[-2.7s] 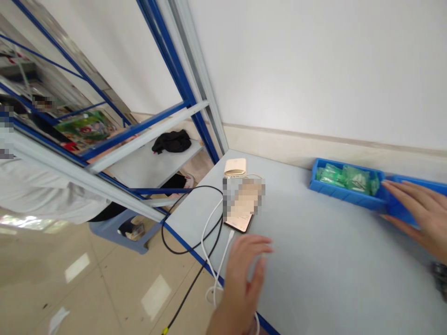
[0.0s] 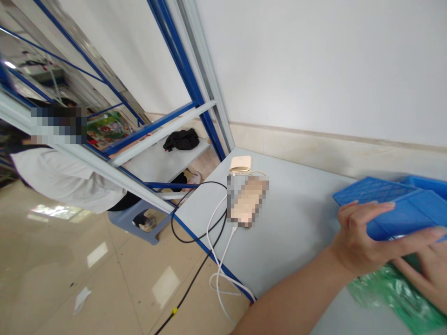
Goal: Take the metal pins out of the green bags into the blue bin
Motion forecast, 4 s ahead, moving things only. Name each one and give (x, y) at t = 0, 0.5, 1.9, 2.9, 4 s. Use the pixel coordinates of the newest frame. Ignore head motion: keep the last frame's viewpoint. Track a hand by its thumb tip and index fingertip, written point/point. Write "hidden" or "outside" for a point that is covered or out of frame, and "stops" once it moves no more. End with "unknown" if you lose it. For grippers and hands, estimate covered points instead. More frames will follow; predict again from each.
small blue plastic bin: (391, 210) (377, 202) (355, 182) (365, 184) (364, 182)
bunch of green plastic bags: (395, 293) (391, 289) (384, 273) stops
left hand: (425, 240)/(436, 237) (412, 225)/(411, 222) (333, 181)/(312, 168) (337, 187)/(323, 173) (239, 199)/(241, 185)
right hand: (390, 255)/(385, 242) (381, 256)/(376, 233) (376, 250)/(364, 225) (383, 248)/(371, 219) (380, 247)/(370, 218)

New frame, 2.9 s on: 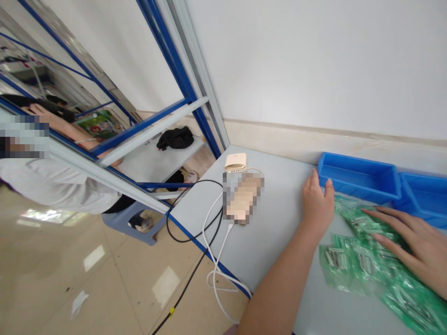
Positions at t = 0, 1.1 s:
left hand: (331, 182)/(317, 169) (234, 197)/(236, 182)

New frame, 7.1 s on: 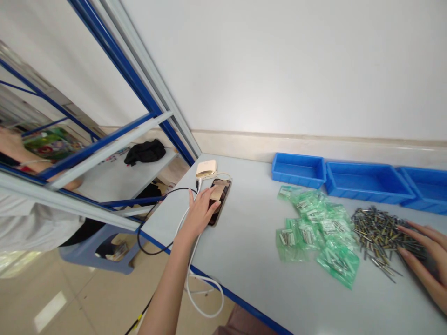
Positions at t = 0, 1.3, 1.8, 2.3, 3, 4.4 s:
metal pin: hidden hidden hidden hidden (355, 217) (367, 222)
left hand: (218, 202)/(218, 189) (216, 216)/(194, 199) (216, 208)/(196, 189) (355, 211)/(357, 192) (349, 215)/(338, 214) (354, 216)/(339, 229)

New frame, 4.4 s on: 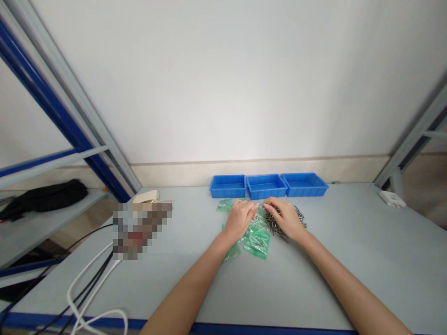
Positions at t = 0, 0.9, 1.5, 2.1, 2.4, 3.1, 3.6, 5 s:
metal pin: (261, 205) (260, 191) (259, 184) stops
left hand: (257, 205)/(254, 219) (221, 191)/(219, 185) (221, 190)/(218, 184) (226, 188)/(225, 180) (251, 202)/(255, 196) (265, 217)/(263, 215) (265, 214)/(261, 214) (261, 209)/(256, 221)
right hand: (264, 206)/(264, 210) (264, 191)/(261, 189) (292, 185)/(289, 184) (291, 215)/(289, 209) (292, 213)/(291, 215) (270, 214)/(272, 219) (268, 210)/(269, 218) (267, 211)/(267, 216)

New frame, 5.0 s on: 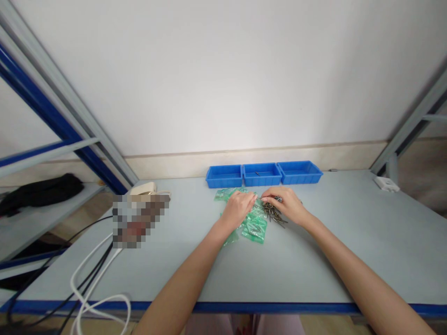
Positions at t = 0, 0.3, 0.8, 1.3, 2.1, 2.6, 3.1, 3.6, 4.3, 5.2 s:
metal pin: (259, 198) (262, 174) (257, 173) (257, 173) (257, 173) (257, 173) (257, 173) (257, 173) (257, 173) hidden
metal pin: hidden hidden hidden hidden (257, 194) (257, 193) (255, 196) (257, 194) (262, 166) (256, 174)
left hand: (256, 197)/(252, 208) (243, 190)/(243, 206) (243, 188)/(242, 205) (249, 192)/(246, 204) (253, 195)/(251, 201) (251, 196)/(253, 195) (251, 195)/(251, 198) (252, 195)/(251, 204) (238, 186)/(240, 199) (259, 204)/(257, 196)
right hand: (263, 198)/(263, 203) (267, 170)/(267, 184) (267, 206)/(263, 203) (265, 199)/(263, 202) (260, 195)/(259, 198) (261, 194)/(262, 202) (258, 199)/(259, 205) (261, 195)/(262, 204) (268, 163)/(267, 179) (268, 202)/(267, 204)

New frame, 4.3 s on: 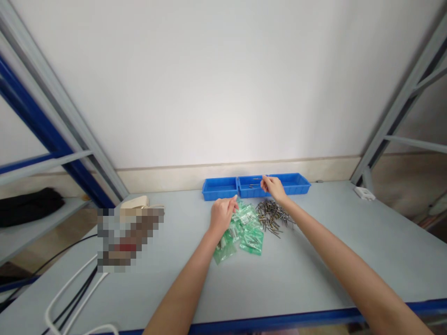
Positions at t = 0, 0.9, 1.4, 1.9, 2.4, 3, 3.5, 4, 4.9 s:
metal pin: (258, 179) (252, 187) stops
metal pin: hidden (260, 214) (257, 209) (256, 209) (256, 207) (258, 207) (256, 207) (251, 199) hidden
left hand: (236, 198)/(238, 212) (256, 215)/(254, 208) (257, 217)/(255, 211) (256, 211)/(253, 213) (254, 208)/(250, 214) (253, 204)/(254, 210) (253, 205)/(253, 215) (244, 200)/(245, 220) (236, 195)/(241, 212)
right hand: (262, 175)/(262, 191) (264, 213)/(263, 215) (261, 208)/(262, 211) (259, 207)/(262, 212) (260, 204)/(265, 216) (260, 206)/(270, 220) (258, 207)/(261, 217) (256, 195)/(262, 208) (263, 220)/(262, 222)

